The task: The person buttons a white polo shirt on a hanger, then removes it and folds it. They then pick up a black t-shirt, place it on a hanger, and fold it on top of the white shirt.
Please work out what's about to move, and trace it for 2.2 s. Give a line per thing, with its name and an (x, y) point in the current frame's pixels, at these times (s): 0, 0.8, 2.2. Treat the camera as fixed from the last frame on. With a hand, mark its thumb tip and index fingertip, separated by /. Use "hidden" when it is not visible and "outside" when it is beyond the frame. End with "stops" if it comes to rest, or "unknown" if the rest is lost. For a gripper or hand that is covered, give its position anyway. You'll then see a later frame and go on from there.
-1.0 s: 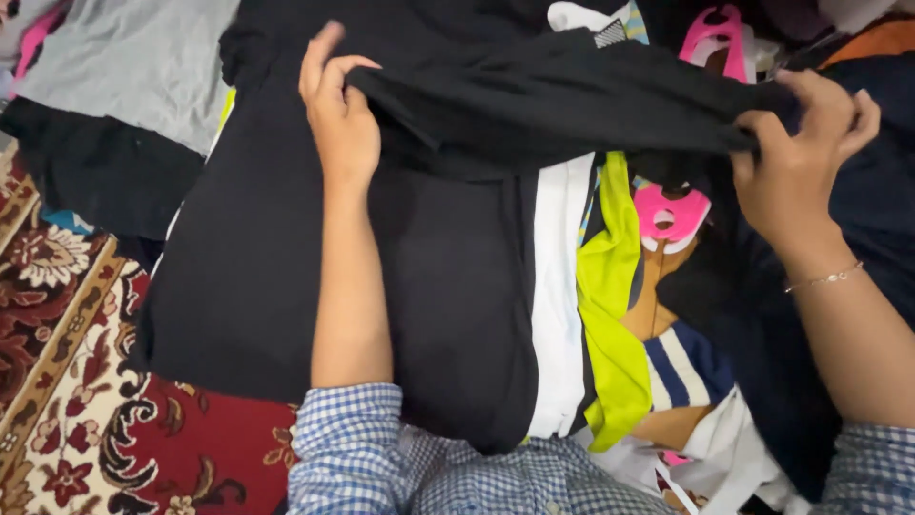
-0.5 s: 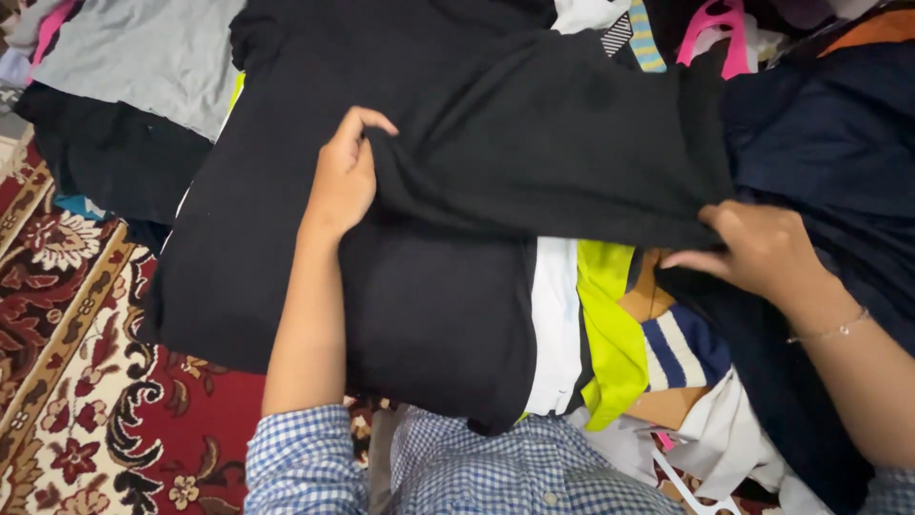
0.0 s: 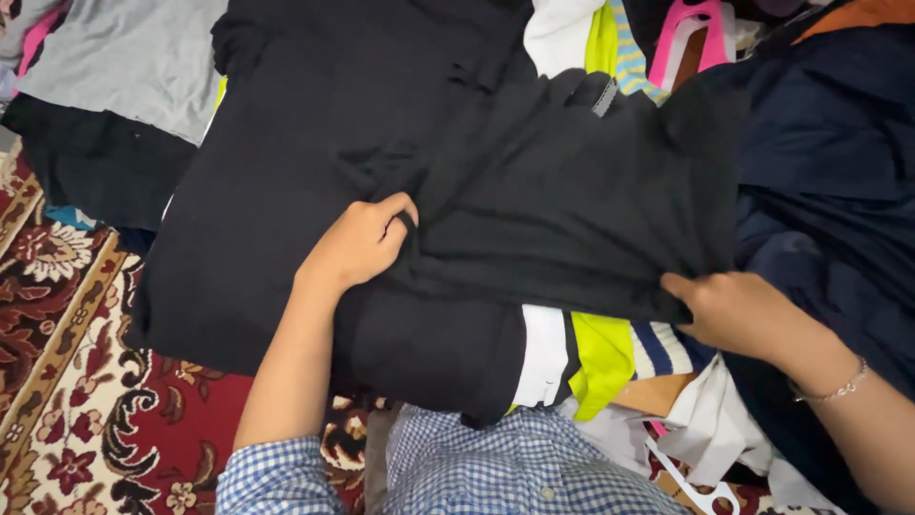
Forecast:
black t-shirt with striped neck label: (558, 197) (572, 224) (572, 214)
left hand: (393, 222)/(411, 229) (546, 118)/(520, 95) (366, 85)/(364, 82)
right hand: (681, 322)/(668, 286) (745, 149)/(723, 98) (760, 146)/(757, 83)

